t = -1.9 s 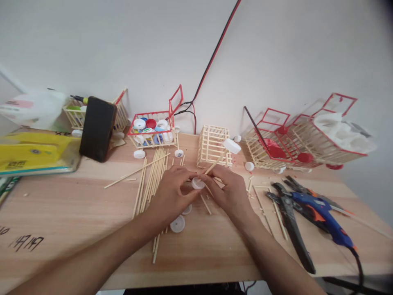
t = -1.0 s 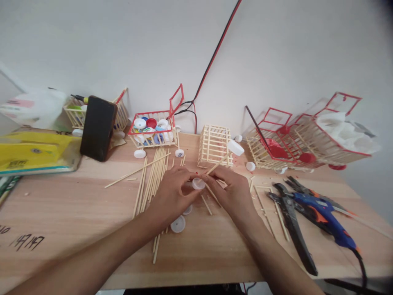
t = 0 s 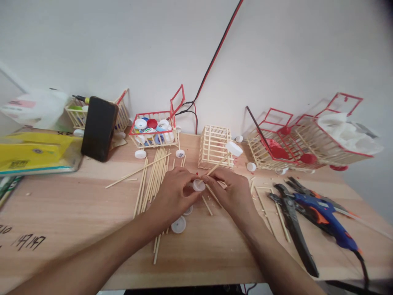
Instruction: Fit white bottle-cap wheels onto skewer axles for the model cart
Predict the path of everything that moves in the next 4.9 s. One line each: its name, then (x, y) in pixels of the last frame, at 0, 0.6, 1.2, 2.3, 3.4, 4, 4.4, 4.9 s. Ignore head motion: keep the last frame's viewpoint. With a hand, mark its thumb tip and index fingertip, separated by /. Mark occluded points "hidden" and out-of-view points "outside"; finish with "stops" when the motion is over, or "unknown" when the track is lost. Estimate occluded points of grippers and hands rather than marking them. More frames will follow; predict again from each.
wooden skewer axle with two white bottle-cap wheels: (216, 167) (217, 167) (218, 167) (218, 168) (225, 161) (231, 157) (239, 156) (250, 154)
left hand: (201, 191)/(205, 182) (202, 191)/(204, 180) (202, 190)/(203, 179) (200, 189)/(204, 179) (203, 195)/(203, 165) (200, 188)/(200, 167) (201, 183)/(199, 167) (228, 179)/(222, 151)
right hand: (204, 177)/(203, 184) (205, 177)/(204, 183) (205, 177)/(202, 181) (204, 177)/(202, 181) (211, 171)/(210, 178) (224, 161)/(219, 169) (232, 159)/(225, 166) (237, 156)/(227, 162)

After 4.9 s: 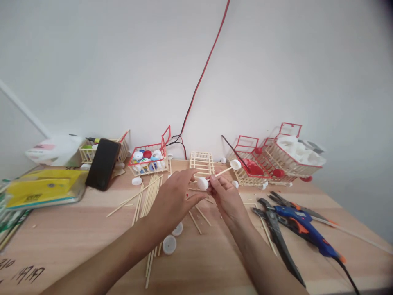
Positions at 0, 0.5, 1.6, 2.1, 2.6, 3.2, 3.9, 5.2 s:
wooden skewer axle with two white bottle-cap wheels: (220, 174) (220, 175) (218, 181) (218, 186) (218, 193) (209, 202) (199, 206) (193, 207)
left hand: (205, 195)/(199, 173) (200, 195)/(197, 175) (193, 189)/(201, 184) (193, 188)/(199, 181) (191, 186)/(197, 190) (192, 189)/(195, 191) (191, 188)/(195, 187) (200, 194)/(201, 202)
right hand: (211, 176)/(207, 182) (207, 180)/(203, 183) (203, 187)/(199, 187) (204, 187)/(198, 184) (206, 188)/(200, 183) (198, 195)/(193, 182) (193, 196)/(186, 183) (202, 186)/(197, 180)

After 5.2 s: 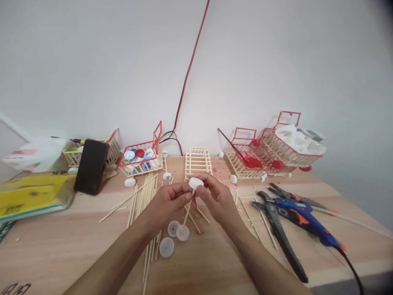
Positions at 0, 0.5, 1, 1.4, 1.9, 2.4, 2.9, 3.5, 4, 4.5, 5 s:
wooden skewer axle with two white bottle-cap wheels: (189, 208) (187, 203) (187, 204) (187, 203) (184, 207) (184, 201) (186, 202) (185, 203) (185, 205) (186, 207) (186, 210)
left hand: (195, 194)/(197, 203) (195, 193)/(195, 200) (195, 193)/(194, 199) (195, 195)/(195, 199) (190, 189)/(190, 193) (185, 185)/(187, 186) (186, 185)/(189, 183) (177, 177)/(182, 173) (175, 175)/(182, 180) (174, 174)/(180, 178) (174, 176)/(182, 181)
right hand: (197, 186)/(192, 178) (197, 189)/(194, 179) (196, 190)/(193, 179) (196, 190)/(192, 179) (191, 189)/(186, 183) (188, 190)/(187, 197) (185, 196)/(185, 203) (183, 198)/(187, 206) (183, 200)/(186, 207) stops

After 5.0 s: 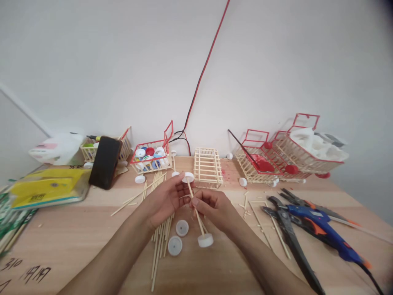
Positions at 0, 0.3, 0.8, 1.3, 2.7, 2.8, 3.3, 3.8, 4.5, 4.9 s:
wooden skewer axle with two white bottle-cap wheels: (196, 210) (196, 211) (198, 209) (193, 210) (195, 203) stops
left hand: (184, 175)/(193, 180) (185, 176)/(193, 181) (185, 175)/(195, 180) (185, 173)/(192, 180) (188, 176)/(199, 171) (186, 173)/(197, 169) (189, 180)/(188, 166) (190, 181)/(192, 173) (189, 180)/(191, 175) (188, 180)/(186, 177)

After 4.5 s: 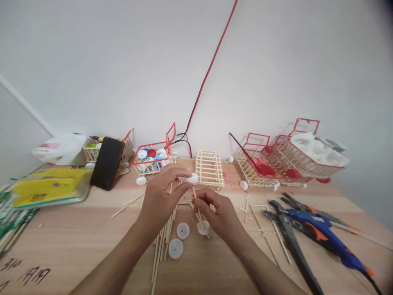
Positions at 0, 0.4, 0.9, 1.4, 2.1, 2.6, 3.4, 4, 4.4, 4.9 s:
wooden skewer axle with two white bottle-cap wheels: (198, 205) (198, 205) (197, 206) (197, 211) (198, 212) (201, 210) (205, 204) (205, 203) (205, 206) (213, 201)
left hand: (191, 182)/(193, 177) (191, 183)/(188, 179) (186, 173)/(187, 165) (185, 174)/(193, 166) (189, 179)/(198, 174) (190, 176)/(187, 160) (183, 176)/(185, 175) (178, 173)/(180, 185) (187, 176)/(188, 175) (183, 180)/(190, 177)
right hand: (196, 200)/(196, 209) (197, 200)/(197, 209) (197, 201)/(197, 211) (196, 203)/(197, 213) (195, 203)/(196, 212) (197, 202)/(198, 212) (203, 196)/(203, 205) (203, 194)/(202, 203) (203, 194)/(202, 205) (211, 188)/(209, 198)

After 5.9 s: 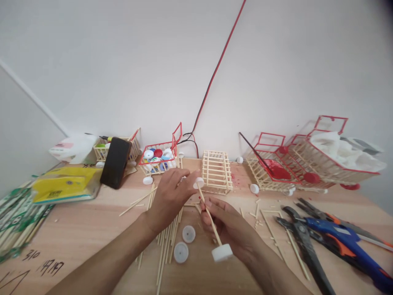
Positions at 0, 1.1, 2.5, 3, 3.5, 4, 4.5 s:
wooden skewer axle with two white bottle-cap wheels: (210, 216) (208, 208) (215, 193) stops
left hand: (198, 191)/(201, 172) (197, 194)/(203, 193) (210, 219)/(211, 203) (211, 214)/(212, 204) (211, 219)/(214, 202) (209, 218)/(212, 202) (209, 216)/(213, 205)
right hand: (205, 202)/(203, 211) (205, 200)/(208, 204) (213, 199)/(214, 201) (214, 199)/(213, 201) (213, 198)/(208, 196) stops

